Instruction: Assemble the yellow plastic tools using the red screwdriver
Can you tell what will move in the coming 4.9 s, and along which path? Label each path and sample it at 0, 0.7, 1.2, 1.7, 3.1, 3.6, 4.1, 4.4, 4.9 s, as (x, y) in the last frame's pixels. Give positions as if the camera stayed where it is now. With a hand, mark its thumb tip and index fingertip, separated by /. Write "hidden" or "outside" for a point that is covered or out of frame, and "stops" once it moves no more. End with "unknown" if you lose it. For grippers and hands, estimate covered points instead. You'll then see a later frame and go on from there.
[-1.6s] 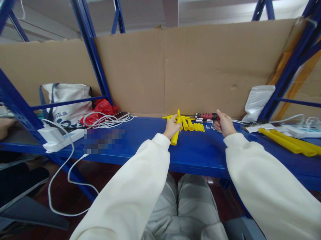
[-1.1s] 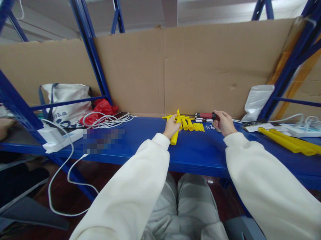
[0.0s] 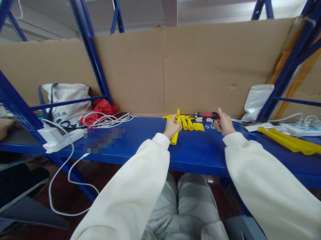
red and black screwdriver: (206, 115) (205, 116) (206, 115) hidden (206, 116) (206, 115) (209, 117) (201, 125) (196, 130)

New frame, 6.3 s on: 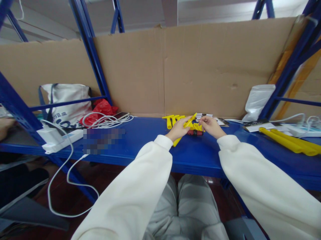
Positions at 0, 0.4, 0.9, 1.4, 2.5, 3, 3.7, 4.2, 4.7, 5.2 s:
yellow T-shaped plastic scraper: hidden (181, 130) (181, 129) (192, 125) (206, 126) (207, 126) (177, 123) (179, 126) (180, 128) (181, 128)
thin metal scraper blade: hidden hidden hidden (210, 122) hidden (223, 124) (218, 124) (217, 125) hidden hidden
right hand: (195, 121)/(201, 122) (214, 125)/(216, 129) (214, 127)/(214, 129) (220, 121)/(217, 121) unknown

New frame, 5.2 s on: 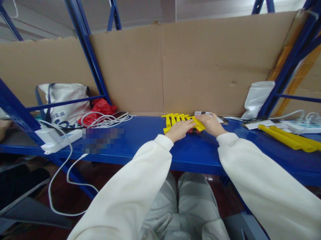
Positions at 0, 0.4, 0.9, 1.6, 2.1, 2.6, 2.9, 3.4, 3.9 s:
yellow T-shaped plastic scraper: (181, 127) (179, 126) (179, 126) (179, 126) (182, 127) (187, 119) (164, 116) (164, 119) (164, 119)
small yellow blade cover: (200, 125) (203, 114) (203, 124) (200, 124) (198, 122) hidden hidden hidden hidden
left hand: (183, 129)/(195, 125) (181, 128)/(194, 123) (181, 127)/(192, 121) (181, 127)/(193, 121) (186, 127)/(195, 117) (182, 122)/(187, 115) (164, 118)/(165, 114) (165, 122)/(166, 121) (166, 121)/(166, 121)
right hand: (199, 122)/(193, 117) (202, 119)/(199, 119) (205, 126)/(202, 124) (202, 124)/(199, 123) (196, 121)/(195, 118) (211, 113)/(213, 112) (204, 117)/(206, 117) (205, 119)/(204, 118) (204, 121)/(203, 120)

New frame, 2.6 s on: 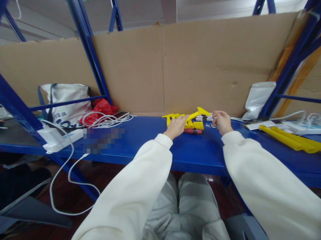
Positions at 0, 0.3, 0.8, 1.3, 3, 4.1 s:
yellow T-shaped plastic scraper: (189, 119) (165, 116) (165, 120) stops
yellow T-shaped plastic scraper: (280, 137) (280, 137) (280, 137) (280, 137) (265, 127) (194, 125)
black and white packaging card: hidden hidden (259, 125) (259, 125) (251, 115) (187, 114)
left hand: (183, 123)/(188, 115) (165, 119)/(166, 115) (166, 122)/(167, 121) (167, 121)/(167, 121) (178, 122)/(183, 121) (183, 114)/(188, 115)
right hand: (212, 113)/(214, 112) (205, 117)/(207, 117) (206, 120)/(205, 119) (205, 122)/(204, 120) (252, 124)/(255, 122) (187, 119)/(189, 114)

